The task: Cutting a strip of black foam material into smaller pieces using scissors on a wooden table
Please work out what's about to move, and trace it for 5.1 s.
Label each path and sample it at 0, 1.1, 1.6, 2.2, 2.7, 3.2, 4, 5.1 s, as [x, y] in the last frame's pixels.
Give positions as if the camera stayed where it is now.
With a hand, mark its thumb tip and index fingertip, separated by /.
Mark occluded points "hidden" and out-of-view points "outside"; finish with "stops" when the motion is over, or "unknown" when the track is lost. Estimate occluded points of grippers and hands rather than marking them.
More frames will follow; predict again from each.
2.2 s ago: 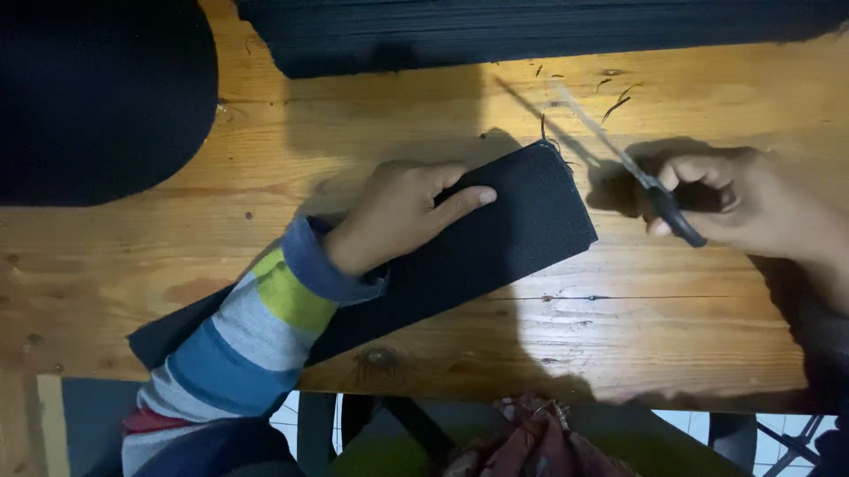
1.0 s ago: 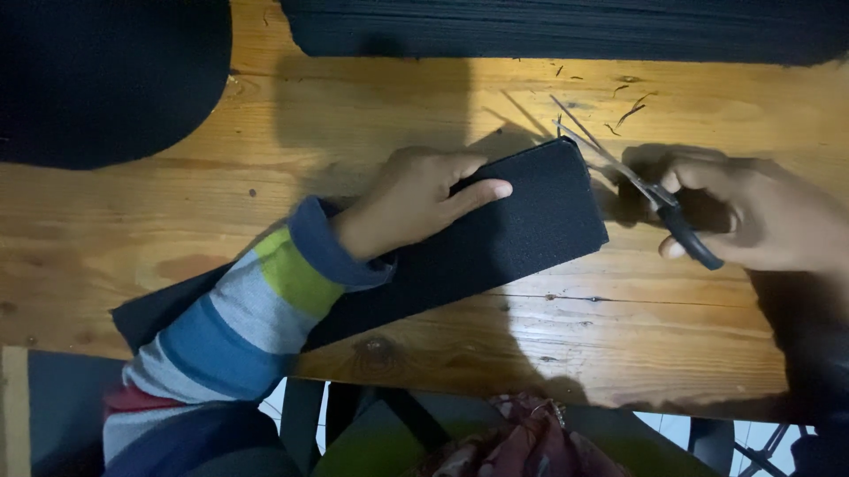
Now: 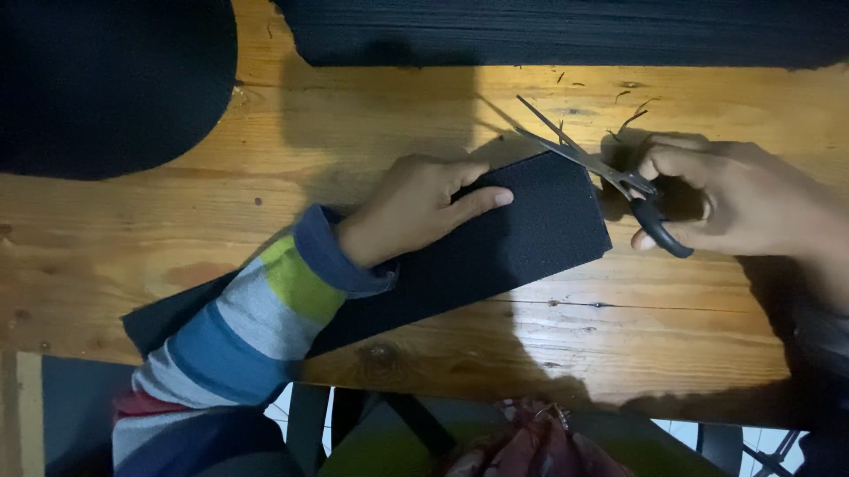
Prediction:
right hand: [641, 250]/[646, 201] [635, 244]/[653, 202] [646, 224]/[656, 207] [653, 263]/[659, 207] [645, 259]/[653, 204] [636, 252]/[650, 207] [632, 254]/[646, 215] [639, 249]/[638, 221]

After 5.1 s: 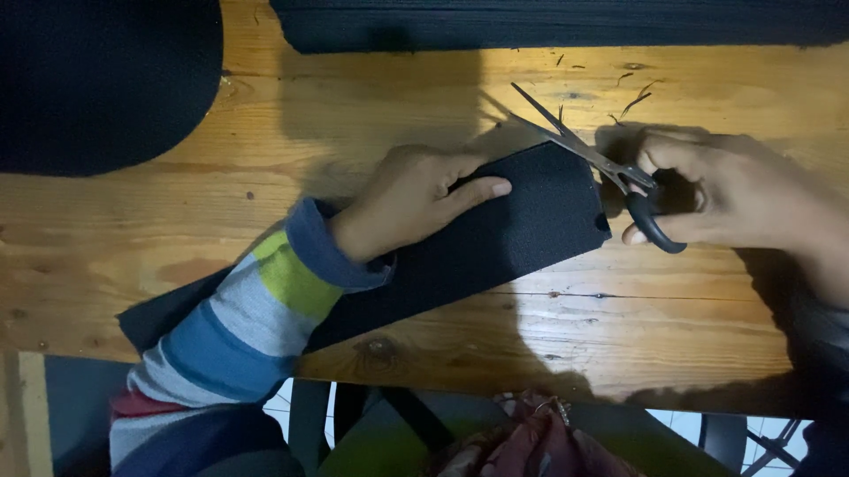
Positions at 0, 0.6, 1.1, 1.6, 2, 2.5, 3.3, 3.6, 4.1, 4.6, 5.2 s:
black-handled scissors: [613, 170] [611, 170] [648, 107] [687, 105] [686, 103] [683, 100] [684, 101] [684, 105] [649, 165] [647, 223] [629, 227]
left hand: [501, 187]/[463, 197] [502, 188]/[451, 199] [503, 187]/[459, 202] [503, 183]/[448, 194] [505, 182]/[449, 197] [501, 178]/[465, 193] [498, 181]/[462, 190] [499, 179]/[448, 195] [497, 179]/[455, 193] [498, 175]/[440, 192] [498, 173]/[443, 192]
right hand: [643, 239]/[641, 210] [646, 236]/[650, 206] [658, 193]/[675, 176] [669, 154]/[689, 155] [669, 150]/[698, 149] [664, 149]/[688, 146] [664, 146]/[692, 150] [661, 152]/[686, 155] [652, 227]/[669, 217] [649, 275]/[635, 261] [629, 279]/[626, 263]

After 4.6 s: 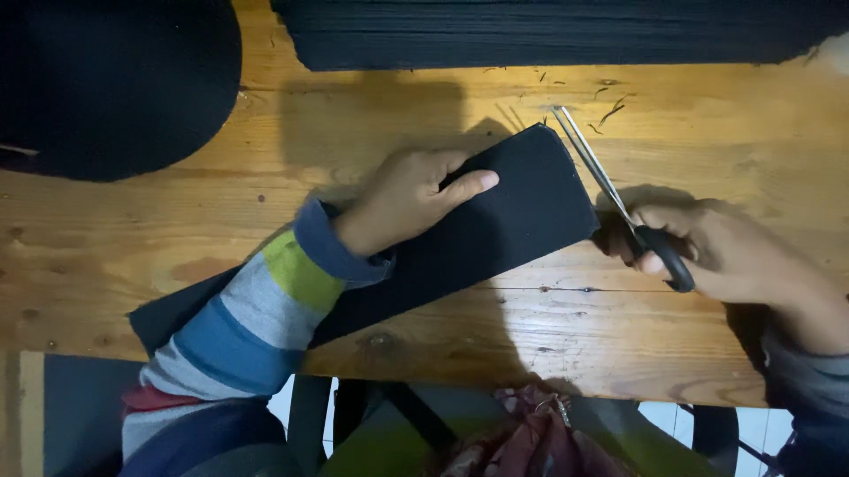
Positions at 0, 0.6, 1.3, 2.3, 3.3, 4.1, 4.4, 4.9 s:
black-handled scissors: [627, 219] [611, 224] [639, 151] [640, 156] [653, 155] [645, 173] [661, 165] [619, 157]
left hand: [491, 175]/[439, 192] [491, 174]/[441, 192] [493, 176]/[442, 195] [493, 177]/[446, 194] [496, 180]/[445, 195] [491, 181]/[456, 194] [493, 184]/[453, 193] [492, 184]/[443, 191]
right hand: [630, 264]/[618, 255] [613, 270]/[611, 258] [630, 213]/[631, 219] [634, 209]/[650, 211] [655, 206]/[650, 183] [657, 212]/[656, 205] [685, 233]/[679, 190] [652, 221]/[647, 183]

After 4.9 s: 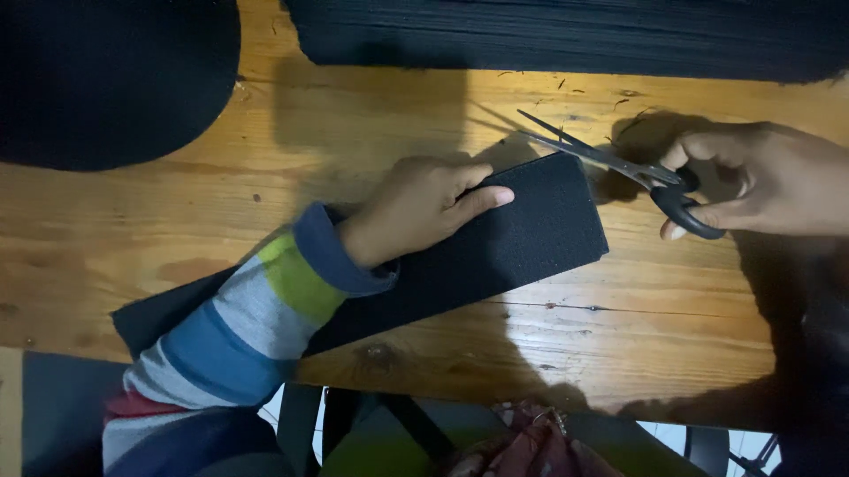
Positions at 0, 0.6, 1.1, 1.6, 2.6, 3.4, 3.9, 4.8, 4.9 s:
black-handled scissors: [637, 172] [651, 176] [636, 180] [631, 180] [620, 176] [632, 191] [621, 203] [677, 167] [658, 168]
left hand: [506, 196]/[453, 200] [508, 197]/[458, 203] [506, 198]/[452, 202] [505, 197]/[452, 204] [505, 200]/[462, 202] [503, 195]/[455, 205] [505, 195]/[447, 202] [508, 192]/[460, 209] [506, 194]/[472, 212]
right hand: [666, 241]/[663, 201] [684, 247]/[666, 200] [667, 246]/[663, 210] [666, 247]/[675, 212] [650, 243]/[664, 208] [650, 253]/[658, 229] [638, 266]/[641, 243] [634, 233]/[631, 215] [620, 234]/[620, 220]

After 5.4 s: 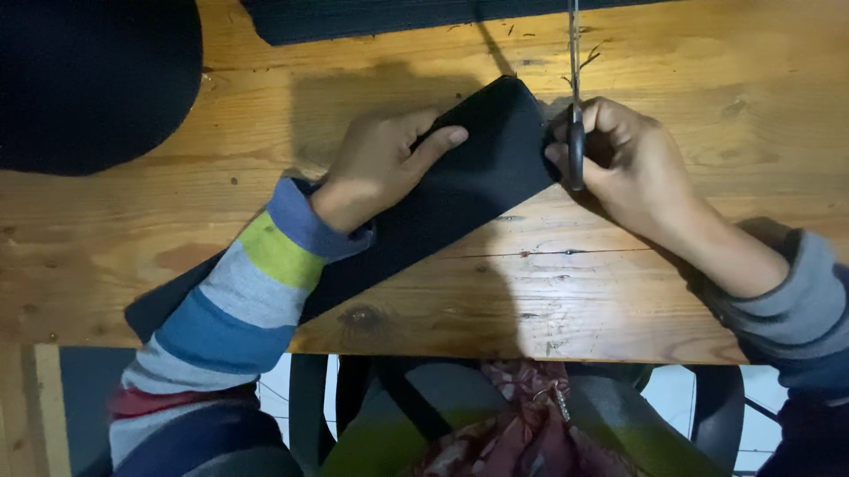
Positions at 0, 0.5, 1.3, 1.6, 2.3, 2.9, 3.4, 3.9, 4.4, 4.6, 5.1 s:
long black foam strip: [390, 235] [400, 241] [396, 220] [401, 223] [401, 216] [401, 205] [398, 204] stops
black-handled scissors: [576, 95] [567, 60] [608, 49] [588, 36] [596, 39] [627, 139] [604, 128] [592, 129] [588, 127] stops
left hand: [457, 132]/[421, 156] [455, 111]/[415, 145] [437, 92]/[410, 122] [438, 96]/[413, 123] [442, 94]/[416, 123] [436, 90]/[406, 124] [431, 88]/[407, 119] [425, 84]/[402, 119] [432, 88]/[403, 123] [429, 85]/[401, 121] [429, 88]/[404, 116]
right hand: [549, 151]/[572, 152] [551, 105]/[583, 110] [579, 110]/[592, 120] [564, 99]/[581, 104] [568, 104]/[588, 107] [631, 184]/[616, 177] [610, 182]/[591, 202] [600, 178]/[581, 204] [596, 175]/[576, 204] [594, 178]/[572, 203] [591, 182]/[574, 208]

